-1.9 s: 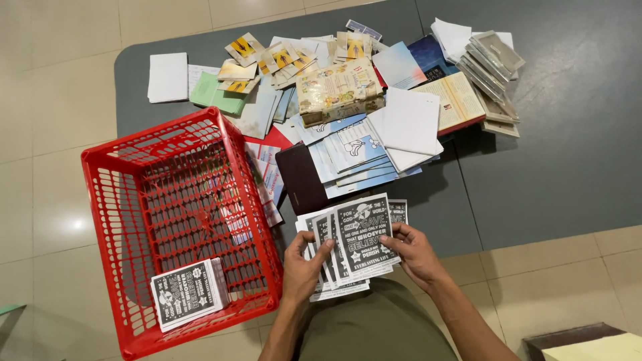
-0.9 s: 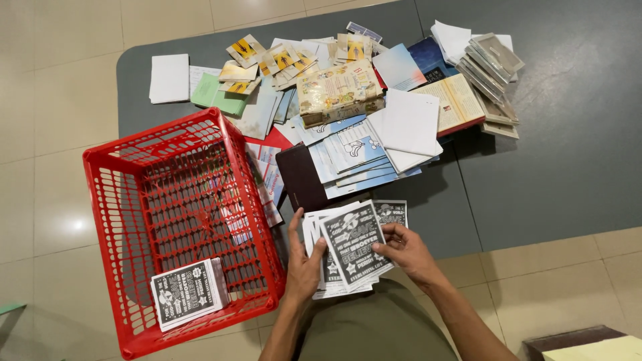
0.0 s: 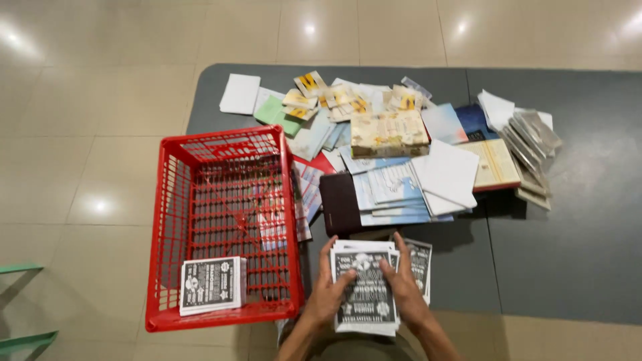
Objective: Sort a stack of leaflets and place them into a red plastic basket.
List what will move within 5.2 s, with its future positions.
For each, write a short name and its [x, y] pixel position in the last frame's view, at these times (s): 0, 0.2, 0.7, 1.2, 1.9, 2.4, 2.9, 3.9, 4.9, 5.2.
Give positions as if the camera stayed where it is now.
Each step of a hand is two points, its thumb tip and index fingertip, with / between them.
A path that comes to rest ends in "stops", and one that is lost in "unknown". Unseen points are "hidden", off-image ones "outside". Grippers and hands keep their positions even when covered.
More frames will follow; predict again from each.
stack of black-and-white leaflets: [364, 287] [341, 282] [281, 286] [258, 284] [235, 298] [209, 290] [211, 267] [231, 292] [226, 295] [227, 298]
left hand: [352, 270]/[337, 239] [318, 267]/[303, 241] [246, 288]/[237, 267] [213, 288]/[216, 267] [186, 278]/[198, 268] [154, 282]/[175, 268] [155, 259]/[163, 255] [199, 282]/[204, 266] [210, 279]/[208, 265] [212, 274]/[214, 258]
right hand: [384, 260]/[398, 236] [348, 256]/[359, 225] [275, 270]/[280, 258] [254, 268]/[256, 261] [220, 277]/[225, 269] [159, 270]/[150, 255] [192, 255]/[185, 238] [224, 275]/[236, 264] [211, 303]/[231, 296] [211, 293]/[223, 277]

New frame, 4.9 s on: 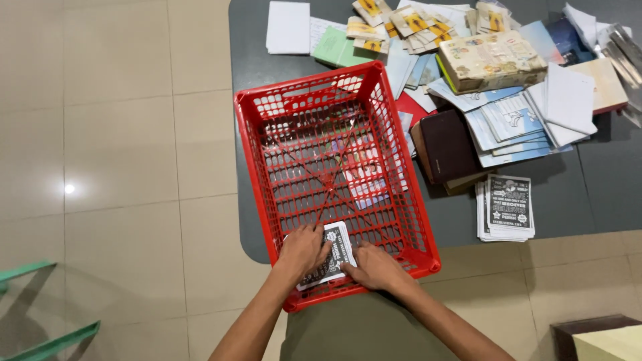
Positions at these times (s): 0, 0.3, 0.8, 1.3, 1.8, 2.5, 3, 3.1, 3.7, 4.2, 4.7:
stack of black-and-white leaflets: hidden hidden hidden [592, 192] [560, 198] [589, 207] [592, 204] [595, 204] [549, 209] [508, 207] [520, 211]
small bunch of black-and-white leaflets: hidden hidden hidden hidden hidden hidden hidden hidden [540, 211] [527, 207] [531, 208]
left hand: [330, 242]/[318, 228] [333, 236]/[323, 220] [392, 219]/[389, 205] [548, 227]/[541, 217] [524, 222]/[514, 217] [505, 208]/[485, 200] [514, 211]/[496, 201] [523, 210]/[509, 203] [502, 210]/[492, 207] [471, 210]/[465, 205] [484, 211]/[478, 209]
right hand: [343, 266]/[354, 256] [368, 256]/[366, 238] outside [588, 195]/[588, 191] [532, 208]/[534, 204] [552, 216]/[543, 209] [560, 212]/[552, 207] [558, 212]/[549, 205] [543, 207]/[541, 204] [541, 210]/[542, 211] [551, 210]/[544, 207]

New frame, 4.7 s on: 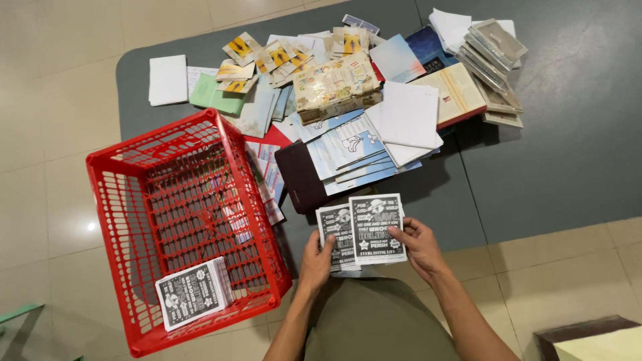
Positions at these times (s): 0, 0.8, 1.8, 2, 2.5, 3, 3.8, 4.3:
stack of black-and-white leaflets: [338, 238] [336, 237] [335, 239] [332, 240] [338, 244] [333, 242] [353, 245] [350, 246]
small bunch of black-and-white leaflets: hidden [386, 231] [407, 222] [410, 222] [379, 228] [377, 228] hidden hidden
right hand: [392, 229]/[393, 225] [394, 233]/[409, 220] [423, 226]/[430, 223] [424, 225]/[425, 221] [393, 234]/[390, 226] [392, 232]/[391, 224] [371, 244]/[373, 237] [362, 253]/[375, 201]

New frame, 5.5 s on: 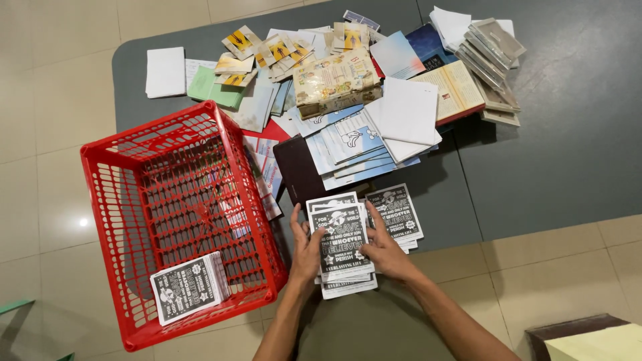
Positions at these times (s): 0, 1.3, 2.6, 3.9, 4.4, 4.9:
stack of black-and-white leaflets: [341, 244] [345, 251] [346, 257] stops
left hand: [322, 228]/[298, 204] [330, 225]/[330, 212] [332, 235]/[330, 222] [333, 238]/[327, 226] [337, 241]/[328, 222] [337, 242]/[327, 225]
right hand: [363, 250]/[371, 203] [361, 248]/[365, 209] [360, 243]/[357, 216] [356, 236]/[353, 223] stops

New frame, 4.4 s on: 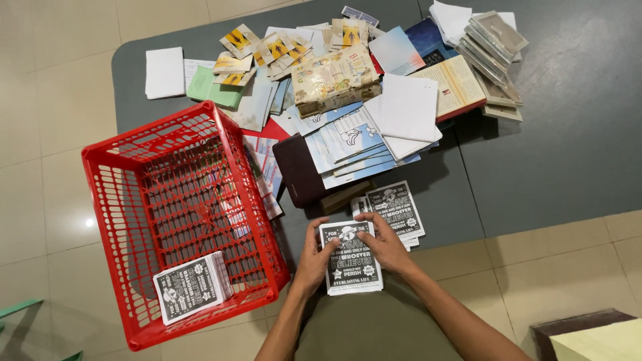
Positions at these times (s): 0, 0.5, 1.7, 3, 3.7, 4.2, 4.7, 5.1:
stack of black-and-white leaflets: [351, 258] [350, 258] [333, 243] stops
black-and-white leaflet: hidden hidden hidden [389, 224] [351, 233] hidden hidden hidden
black-and-white leaflet: hidden hidden hidden hidden hidden [382, 223] [391, 216] [357, 232]
left hand: [337, 239]/[328, 220] [338, 241]/[327, 223] [325, 236]/[319, 223] [324, 239]/[320, 226] [321, 229]/[322, 220] [324, 241]/[320, 223] [322, 239]/[318, 225] [323, 232]/[320, 221]
right hand: [359, 233]/[356, 219] [356, 237]/[354, 221] [422, 220]/[421, 216] [397, 229]/[413, 217] [371, 231]/[377, 227] [398, 223]/[416, 212] [411, 218]/[412, 216] [378, 229]/[379, 225]

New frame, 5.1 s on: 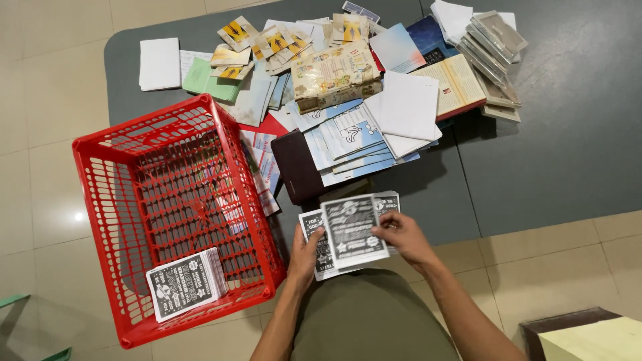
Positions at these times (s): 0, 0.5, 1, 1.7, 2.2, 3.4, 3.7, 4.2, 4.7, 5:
black-and-white leaflet: hidden [377, 221] [385, 220] [355, 234] hidden hidden hidden hidden hidden hidden
small bunch of black-and-white leaflets: hidden hidden hidden hidden [381, 218] [409, 211] [389, 216] [363, 229] [370, 226] [366, 233]
left hand: [320, 229]/[318, 218] [322, 235]/[317, 220] [323, 235]/[317, 222] [320, 228]/[318, 220] [325, 232]/[318, 222] [320, 231]/[291, 209] [325, 232]/[329, 226] [330, 231]/[328, 234] [331, 230]/[327, 227] [332, 230]/[327, 228]
right hand: [375, 227]/[377, 223] [394, 220]/[410, 211] [403, 225]/[406, 219] [379, 231]/[379, 229] [390, 221]/[403, 214] [423, 217]/[422, 214] [406, 221]/[400, 215] [374, 232]/[371, 226] [380, 229]/[376, 225] [376, 235]/[373, 226]

